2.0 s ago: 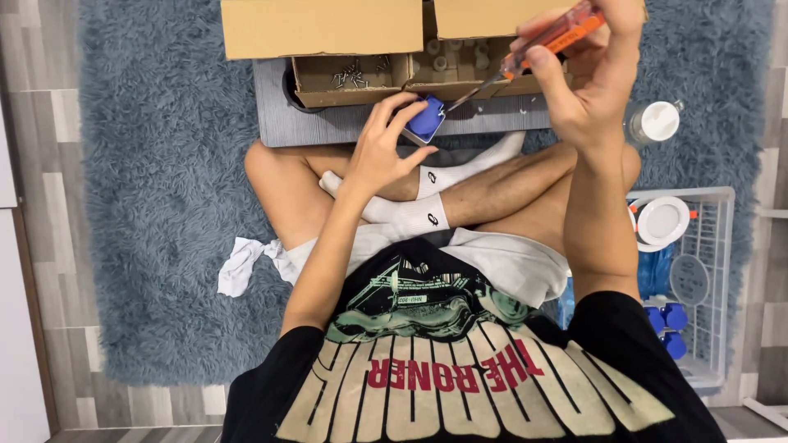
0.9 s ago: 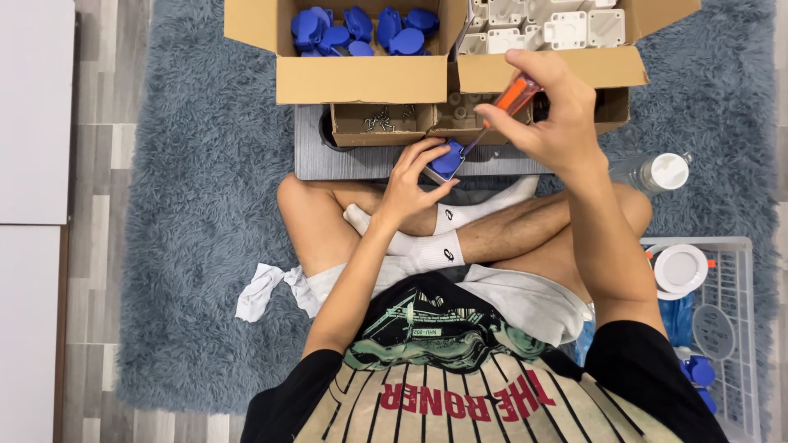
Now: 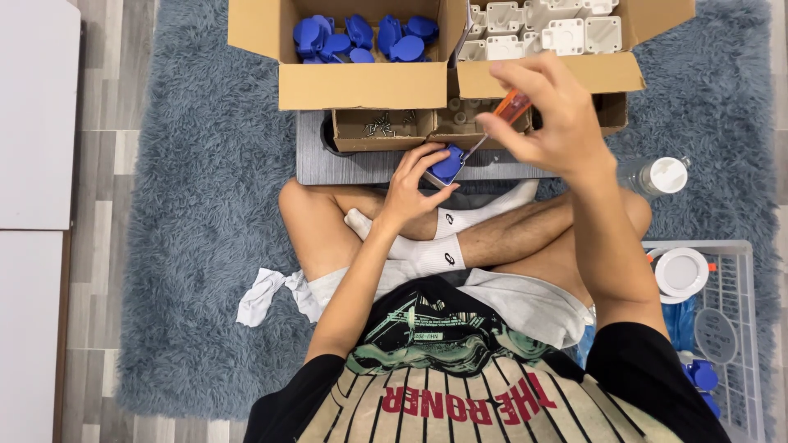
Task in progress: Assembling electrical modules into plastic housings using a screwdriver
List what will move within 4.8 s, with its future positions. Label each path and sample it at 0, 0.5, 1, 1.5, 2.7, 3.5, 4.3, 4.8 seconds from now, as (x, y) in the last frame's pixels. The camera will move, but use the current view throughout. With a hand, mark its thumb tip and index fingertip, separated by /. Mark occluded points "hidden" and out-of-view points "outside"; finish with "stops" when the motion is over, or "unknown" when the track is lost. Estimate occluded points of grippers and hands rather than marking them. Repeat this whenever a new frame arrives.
right hand: (480, 114)/(495, 67) (481, 120)/(492, 71) (503, 140)/(491, 71) (483, 116)/(488, 54) (479, 122)/(490, 78) (476, 118)/(491, 76) (483, 144)/(487, 89) (495, 117)/(521, 73)

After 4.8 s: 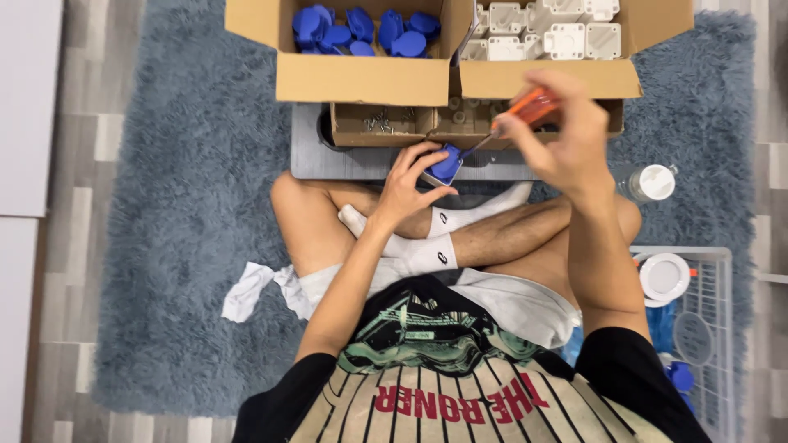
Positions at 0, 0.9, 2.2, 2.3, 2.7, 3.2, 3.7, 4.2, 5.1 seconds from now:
orange-handled screwdriver: (510, 121) (443, 117) (538, 145) (536, 148) (537, 163) (526, 170) (529, 152) (548, 130) (488, 104)
small metal screw: hidden hidden (416, 141) (414, 145) (410, 160) (398, 161) (414, 165) (469, 168) hidden
left hand: (456, 192)/(446, 153) (453, 190)/(434, 161) (412, 144)/(417, 131) (412, 151)/(416, 137) (412, 168)/(404, 160) (399, 162)/(389, 159) (415, 169)/(401, 153) (444, 178)/(431, 140) (450, 176)/(433, 147)
right hand: (501, 115)/(530, 71) (444, 123)/(464, 109) (580, 147)/(613, 134) (583, 147)/(614, 135) (594, 163)/(621, 152) (579, 174)/(605, 162) (573, 153)/(626, 121) (567, 118)/(626, 78) (488, 113)/(502, 54)

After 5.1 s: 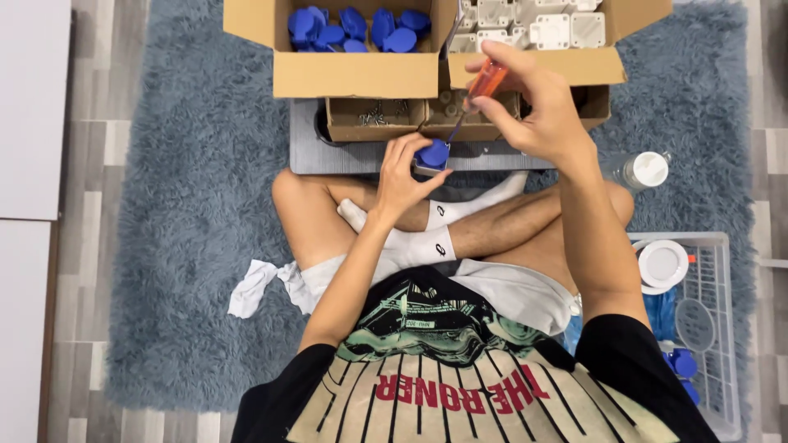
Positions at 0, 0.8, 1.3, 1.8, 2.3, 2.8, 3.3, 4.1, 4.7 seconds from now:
orange-handled screwdriver: (477, 95) (479, 100) (478, 106) (481, 106) (478, 116) (481, 115) (477, 114) (474, 111) (477, 119)
right hand: (478, 104)/(486, 45) (487, 114)/(473, 48) (465, 108)/(457, 50) (473, 109)/(472, 55) (482, 124)/(462, 67) (457, 115)/(464, 65) (464, 118)/(465, 73) (463, 112)/(468, 71) (482, 124)/(473, 79)

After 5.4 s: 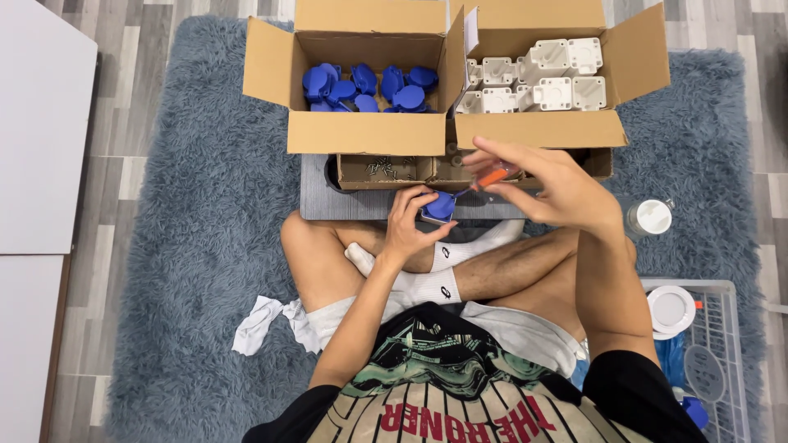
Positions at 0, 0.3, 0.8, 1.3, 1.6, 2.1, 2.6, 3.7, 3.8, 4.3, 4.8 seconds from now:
orange-handled screwdriver: (483, 181) (481, 172) (480, 174) (480, 172) (485, 177) (485, 169) (483, 174) (462, 172) (461, 171) (491, 168) (497, 174)
left hand: (453, 220)/(437, 195) (454, 221)/(438, 195) (454, 221)/(438, 195) (454, 222)/(437, 196) (453, 223)/(438, 196) (454, 222)/(438, 197) (457, 226)/(441, 200) (443, 234)/(431, 217) (445, 231)/(430, 221) (409, 208)/(391, 192) (408, 185)/(403, 172)
right hand: (489, 185)/(473, 140) (465, 169)/(471, 133) (481, 180)/(469, 147) (476, 179)/(465, 141) (489, 184)/(469, 148) (467, 174)/(474, 132) (473, 182)/(475, 143) (470, 180)/(484, 160) (471, 179)/(483, 160) (518, 167)/(545, 152) (531, 171)/(559, 156)

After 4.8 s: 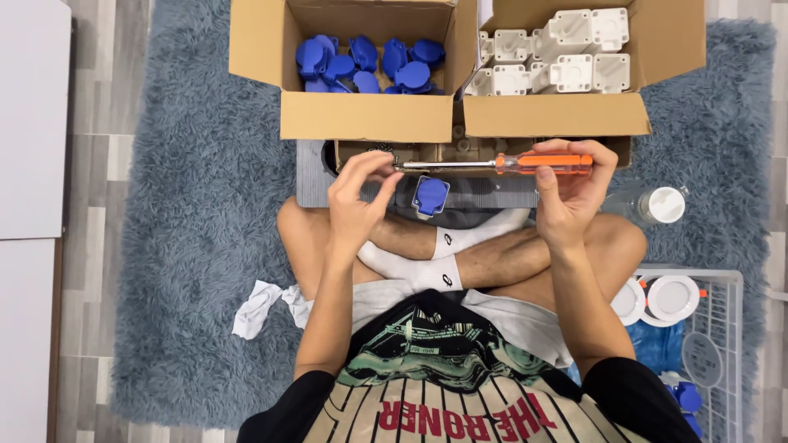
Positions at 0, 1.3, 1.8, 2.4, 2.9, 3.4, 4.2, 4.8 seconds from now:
orange-handled screwdriver: (500, 164) (517, 170) (519, 172) (538, 151) (497, 155) (479, 155) (470, 160) (469, 170)
small metal screw: (398, 165) (398, 172) (401, 177) (460, 178) hidden hidden hidden hidden
left hand: (401, 171)/(395, 157) (391, 176)/(387, 169) (395, 180)/(391, 174) (442, 212)/(433, 183) stops
right hand: (539, 163)/(572, 148) (566, 172)/(600, 156) (561, 178)/(599, 162) (556, 147)/(606, 110) (496, 160)/(515, 112) (467, 155)/(483, 116) (459, 163)/(461, 124) (464, 178)/(456, 140)

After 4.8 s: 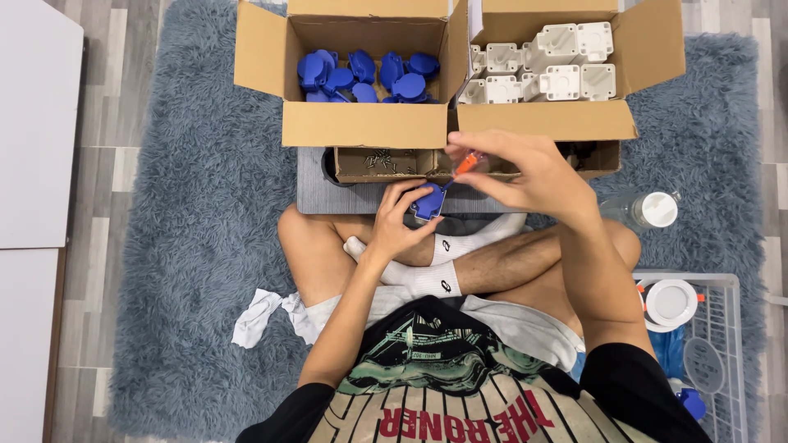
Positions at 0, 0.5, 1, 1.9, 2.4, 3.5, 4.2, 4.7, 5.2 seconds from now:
right hand: (460, 176)/(450, 139) (456, 175)/(446, 129) (455, 168)/(453, 129) (455, 169)/(455, 129) (468, 171)/(446, 114) (472, 187)/(451, 135) (462, 175)/(446, 123) (461, 167)/(460, 126) (487, 180)/(456, 131)

